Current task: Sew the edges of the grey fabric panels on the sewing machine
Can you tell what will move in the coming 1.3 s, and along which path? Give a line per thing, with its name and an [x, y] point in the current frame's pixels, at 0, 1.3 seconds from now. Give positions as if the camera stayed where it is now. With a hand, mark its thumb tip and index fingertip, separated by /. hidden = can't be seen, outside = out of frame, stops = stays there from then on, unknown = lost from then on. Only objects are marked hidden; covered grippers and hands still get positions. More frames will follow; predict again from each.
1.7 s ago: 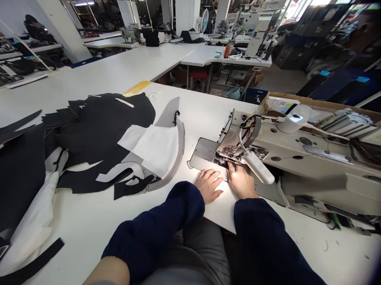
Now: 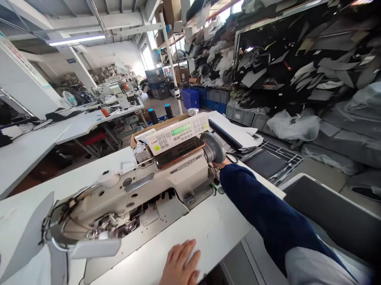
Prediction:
left hand: [196, 268]/[200, 252] outside/[199, 271]
right hand: [207, 153]/[210, 151] [222, 193]/[218, 185]

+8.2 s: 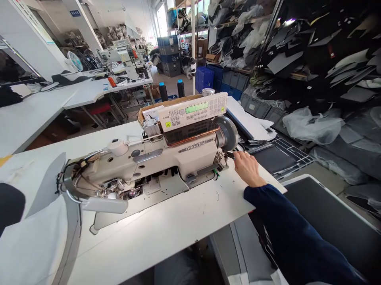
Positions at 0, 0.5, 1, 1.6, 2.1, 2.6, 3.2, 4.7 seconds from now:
bobbin wound with black thread: hidden hidden [92, 283] outside outside outside outside outside
right hand: [237, 161]/[233, 155] [238, 161]/[232, 157] [191, 194]/[187, 184] outside outside outside outside outside

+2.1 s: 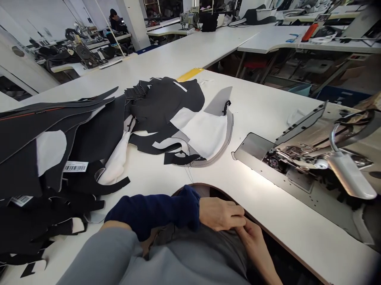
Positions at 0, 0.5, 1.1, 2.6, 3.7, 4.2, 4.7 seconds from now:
bobbin wound with black thread: [249, 218] [233, 206] [233, 209] [236, 212] hidden hidden hidden
left hand: [236, 225]/[240, 225] [233, 215]/[233, 204] [235, 213]/[235, 206] [238, 218]/[238, 209] [265, 181]/[273, 173] [275, 178]/[272, 174] [277, 175]/[273, 171]
right hand: [232, 220]/[230, 226] [238, 209]/[233, 209] [237, 211]/[232, 216] [240, 212]/[234, 216] [289, 172]/[283, 174] [286, 184]/[280, 175] [298, 187]/[292, 178]

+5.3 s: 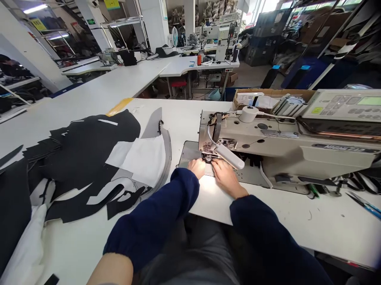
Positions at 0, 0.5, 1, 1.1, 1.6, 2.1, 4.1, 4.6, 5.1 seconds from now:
grey fabric panel with white lining: [143, 161] [143, 161] [143, 161] [143, 161] [143, 161] [143, 161] hidden [160, 168] [163, 166]
blue thread snips: [366, 205] [366, 205] [366, 205] [366, 205] outside [255, 192] [233, 173] stops
green pen: [314, 191] [314, 191] [314, 191] [314, 191] [314, 191] [314, 191] [314, 191] [252, 186] [172, 179]
left hand: [201, 167]/[204, 166] [196, 165]/[199, 167] [190, 155]/[192, 155] [185, 152]/[188, 153] [181, 151]/[182, 151] [179, 147]/[182, 148] unknown
right hand: [215, 171]/[211, 167] [214, 167]/[209, 159] [219, 170]/[218, 164] [208, 171]/[208, 164] [373, 212]/[368, 206] [256, 195]/[257, 188] [357, 198]/[353, 199] unknown

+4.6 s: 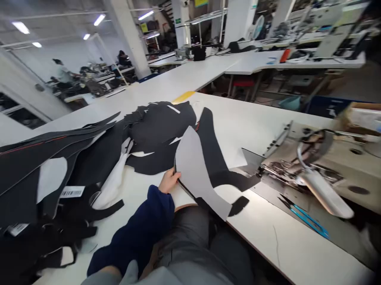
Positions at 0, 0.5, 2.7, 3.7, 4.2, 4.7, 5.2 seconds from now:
grey fabric panel with white lining: [205, 166] [208, 165] [209, 166] [195, 162] [193, 160] [189, 163] [187, 169]
green pen: [352, 258] [233, 187] hidden hidden hidden hidden hidden
left hand: [180, 172]/[183, 171] [183, 155]/[180, 146] [180, 160]/[180, 164] [205, 177]/[206, 174] [224, 186]/[220, 176] [206, 182]/[212, 170] [202, 189]/[205, 176]

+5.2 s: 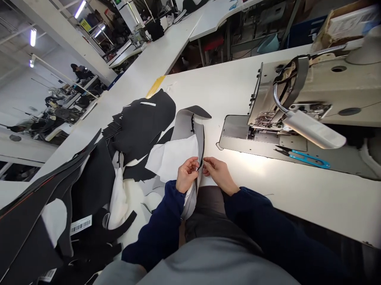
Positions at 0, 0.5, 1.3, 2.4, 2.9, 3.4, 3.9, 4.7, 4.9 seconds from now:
grey fabric panel with white lining: [180, 158] [181, 160] [178, 158] [187, 156] [214, 144] [216, 140] [217, 141] [215, 138] [218, 133]
blue thread snips: [302, 157] [302, 157] [290, 152] [320, 173] stops
left hand: [199, 172]/[198, 159] [202, 175]/[201, 162] [206, 167]/[206, 170] [216, 165]/[216, 151] [250, 155]/[253, 142] [247, 150]/[251, 139] [248, 149]/[253, 137] [243, 163]/[251, 152] [235, 162]/[244, 156]
right hand: [205, 162]/[202, 161] [207, 174]/[205, 176] [297, 155]/[296, 153] [272, 179]/[269, 167] [252, 175]/[246, 166] [283, 157]/[283, 145] [270, 164]/[264, 158] [246, 192]/[237, 185] [236, 199]/[227, 191]

